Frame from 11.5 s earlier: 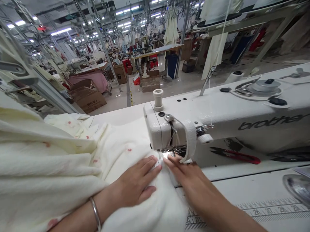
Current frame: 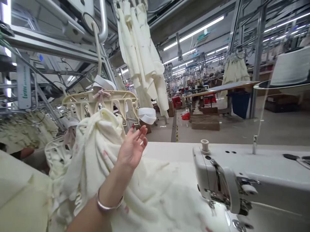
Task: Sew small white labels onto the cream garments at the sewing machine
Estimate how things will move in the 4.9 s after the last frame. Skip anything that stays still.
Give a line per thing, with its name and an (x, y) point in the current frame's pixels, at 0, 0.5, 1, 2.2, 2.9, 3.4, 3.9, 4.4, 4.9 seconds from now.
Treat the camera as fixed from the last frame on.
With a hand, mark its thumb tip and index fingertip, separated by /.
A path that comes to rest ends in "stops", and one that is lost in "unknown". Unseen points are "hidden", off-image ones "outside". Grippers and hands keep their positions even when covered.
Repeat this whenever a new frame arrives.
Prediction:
cream garment with pink print: (128, 180) (128, 180) (128, 180) (151, 191) (156, 187) stops
small white size label: hidden (142, 124) outside (217, 219) outside stops
left hand: (138, 129)/(135, 125) (143, 122)/(141, 123) outside (208, 212)/(207, 217) (214, 227)/(211, 226) (214, 228)/(212, 227) (213, 227)/(212, 227) (212, 226)/(211, 227) outside

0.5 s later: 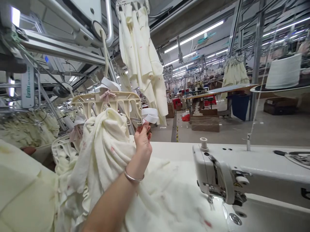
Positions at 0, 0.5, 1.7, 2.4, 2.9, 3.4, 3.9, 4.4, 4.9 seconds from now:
cream garment with pink print: (136, 184) (136, 184) (154, 185) (158, 183) stops
small white size label: (145, 123) outside (215, 211) (220, 224) stops
left hand: (147, 122)/(144, 122) outside (207, 205)/(206, 209) (212, 220)/(210, 219) (212, 221)/(210, 220) (211, 220)/(210, 220) (211, 219)/(210, 220) outside/(221, 230) outside/(222, 231)

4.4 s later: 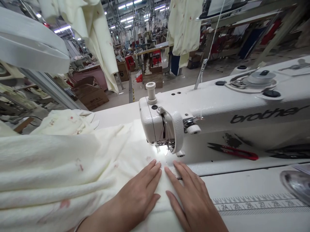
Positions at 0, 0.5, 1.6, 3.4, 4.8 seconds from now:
cream garment with pink print: (92, 175) (92, 175) (91, 175) (93, 166) (95, 164)
small white size label: (163, 165) (163, 165) (163, 165) (158, 154) (157, 150)
left hand: (157, 193)/(163, 172) (155, 191)/(164, 171) (155, 191)/(164, 170) (150, 178)/(159, 161) (150, 168)/(156, 154)
right hand: (171, 190)/(167, 168) (171, 190)/(167, 169) (171, 190)/(167, 169) (175, 156)/(162, 150) (177, 166)/(161, 154)

